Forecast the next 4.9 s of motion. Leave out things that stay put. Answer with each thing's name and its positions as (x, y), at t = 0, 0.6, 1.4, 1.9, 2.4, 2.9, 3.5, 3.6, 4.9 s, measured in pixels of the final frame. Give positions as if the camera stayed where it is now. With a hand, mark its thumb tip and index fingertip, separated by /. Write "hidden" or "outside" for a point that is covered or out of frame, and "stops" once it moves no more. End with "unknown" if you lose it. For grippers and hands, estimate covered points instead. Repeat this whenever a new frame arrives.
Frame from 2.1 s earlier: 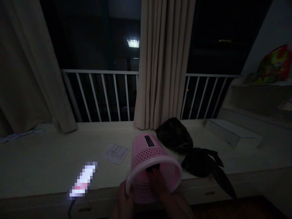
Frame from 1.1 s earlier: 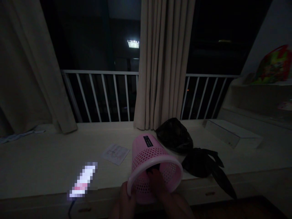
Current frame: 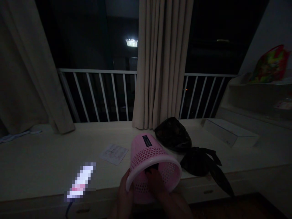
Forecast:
left hand: (132, 180)/(129, 171) (130, 183)/(129, 176) (130, 184)/(129, 178) (131, 186)/(128, 178) (131, 185)/(129, 179) (131, 185)/(129, 179) (133, 184)/(127, 176) (133, 181)/(126, 172) (128, 185)/(125, 179)
right hand: (163, 189)/(158, 187) (164, 188)/(157, 185) (159, 187)/(158, 188) (164, 191)/(158, 191) (165, 185)/(156, 188) (164, 187)/(157, 185) (155, 182)/(151, 176) (147, 179)/(147, 177) (149, 179)/(144, 173)

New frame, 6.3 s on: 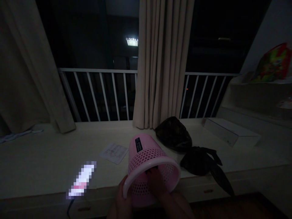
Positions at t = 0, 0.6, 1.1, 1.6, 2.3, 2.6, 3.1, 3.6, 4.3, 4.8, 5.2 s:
left hand: (130, 185)/(127, 178) (131, 185)/(127, 177) (133, 184)/(127, 173) (130, 184)/(127, 173) (129, 186)/(126, 179) (127, 186)/(125, 179) (127, 184)/(124, 179) (129, 185)/(126, 180) (134, 186)/(128, 176) (132, 180)/(127, 170) (129, 185)/(126, 176)
right hand: (164, 189)/(157, 192) (164, 189)/(160, 192) (162, 186)/(158, 189) (162, 187)/(157, 192) (163, 189)/(157, 193) (162, 186)/(157, 194) (163, 187)/(158, 189) (163, 187)/(156, 189) (162, 180)/(155, 188) (162, 186)/(157, 188) (163, 190)/(161, 192)

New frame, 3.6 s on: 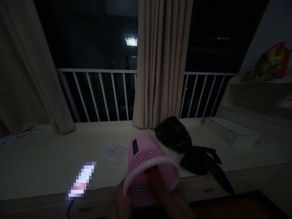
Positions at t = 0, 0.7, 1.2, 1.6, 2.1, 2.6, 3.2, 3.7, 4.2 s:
left hand: (129, 185)/(126, 180) (134, 187)/(128, 177) (133, 180)/(128, 170) (129, 185)/(126, 176) stops
right hand: (163, 187)/(156, 189) (163, 179)/(156, 188) (163, 186)/(158, 187) (163, 190)/(161, 191) (164, 186)/(159, 194) (163, 189)/(160, 190) (166, 189)/(161, 192) (165, 184)/(158, 189) (163, 187)/(159, 193)

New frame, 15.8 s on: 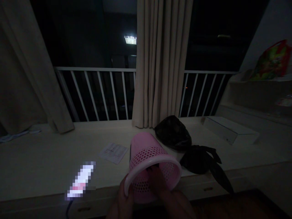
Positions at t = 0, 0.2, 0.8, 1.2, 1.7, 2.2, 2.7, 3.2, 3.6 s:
right hand: (164, 187)/(159, 189) (163, 186)/(158, 189) (165, 182)/(158, 185) (165, 181)/(157, 187) (164, 183)/(158, 187) (165, 181)/(157, 185) (164, 182)/(157, 188) (152, 201)/(150, 202) (166, 186)/(158, 186)

